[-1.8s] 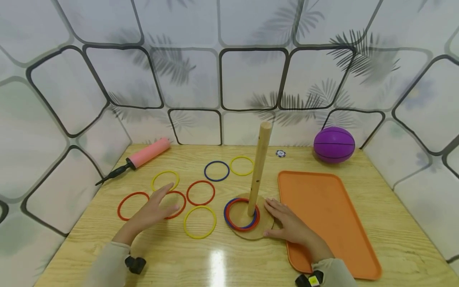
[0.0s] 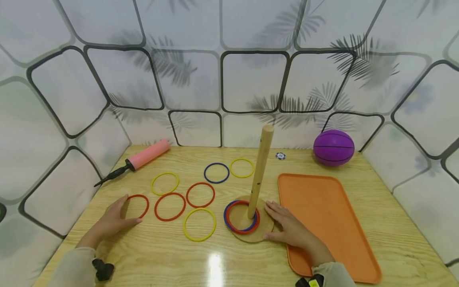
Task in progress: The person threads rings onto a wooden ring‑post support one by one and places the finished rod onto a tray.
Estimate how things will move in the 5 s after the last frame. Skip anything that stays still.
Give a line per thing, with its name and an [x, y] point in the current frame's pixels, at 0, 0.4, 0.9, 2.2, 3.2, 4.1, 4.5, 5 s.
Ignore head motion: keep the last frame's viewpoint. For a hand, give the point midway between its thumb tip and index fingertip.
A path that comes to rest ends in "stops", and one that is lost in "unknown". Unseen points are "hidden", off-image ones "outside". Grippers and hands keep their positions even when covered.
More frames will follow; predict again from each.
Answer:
red plastic ring: [133, 209] [134, 209] [136, 204] [191, 172] [226, 135] [260, 134] [261, 154] [253, 182]
left hand: [135, 207] [135, 207] [139, 202] [195, 169] [225, 135] [259, 133] [260, 152] [254, 180]

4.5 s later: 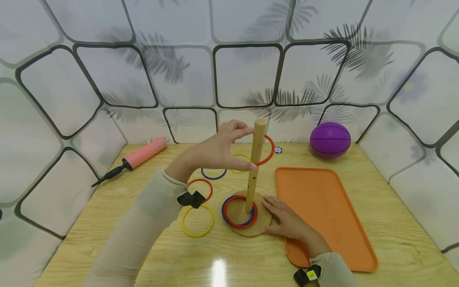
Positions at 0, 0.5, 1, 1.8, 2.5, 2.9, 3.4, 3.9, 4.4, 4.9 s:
red plastic ring: [256, 150] [249, 178] [245, 199] [241, 210] stops
left hand: [255, 147] [250, 176] [249, 196] [243, 209] [239, 207] [224, 200] [203, 194] [171, 183] [162, 176] [163, 177]

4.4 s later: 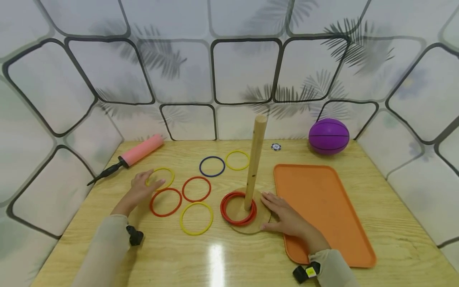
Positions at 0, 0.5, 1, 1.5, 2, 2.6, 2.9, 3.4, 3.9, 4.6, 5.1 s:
yellow plastic ring: [161, 179] [161, 179] [161, 178] [162, 178] [162, 178] [162, 179] [158, 179] [161, 172] [176, 170] [195, 159] [209, 143]
left hand: [159, 174] [161, 175] [164, 179] [164, 178] [165, 181] [164, 178] [162, 176] [167, 170] [180, 168] [198, 157] [210, 140]

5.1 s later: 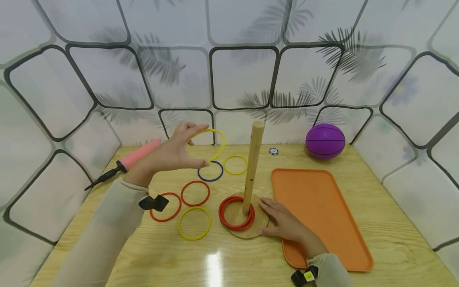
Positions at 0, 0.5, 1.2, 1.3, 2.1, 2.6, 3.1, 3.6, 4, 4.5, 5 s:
yellow plastic ring: [208, 147] [221, 127] [249, 118] [251, 122] [246, 160] [243, 182] [241, 194] [240, 202] [237, 209] stops
left hand: [209, 144] [222, 124] [247, 117] [250, 121] [246, 158] [243, 180] [241, 191] [241, 200] [241, 207] [241, 210] [236, 209]

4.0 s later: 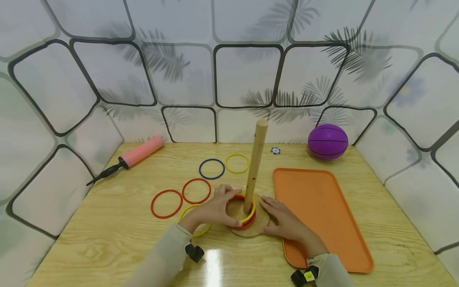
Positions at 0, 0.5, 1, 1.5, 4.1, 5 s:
red plastic ring: [166, 204] [166, 204] [166, 204] [166, 204] [167, 205] [183, 195]
left hand: [242, 205] [242, 208] [238, 208] [214, 203] [172, 203] [191, 193]

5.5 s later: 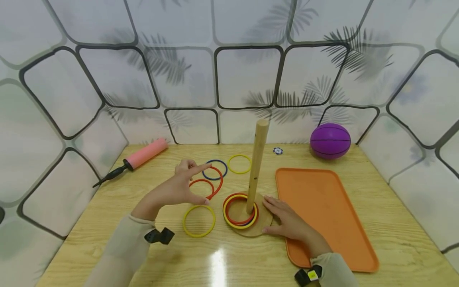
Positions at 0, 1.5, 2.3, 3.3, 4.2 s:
red plastic ring: [205, 183] [237, 127] [255, 143] [245, 175] [242, 196]
left hand: [211, 181] [239, 128] [257, 143] [248, 172] [246, 194]

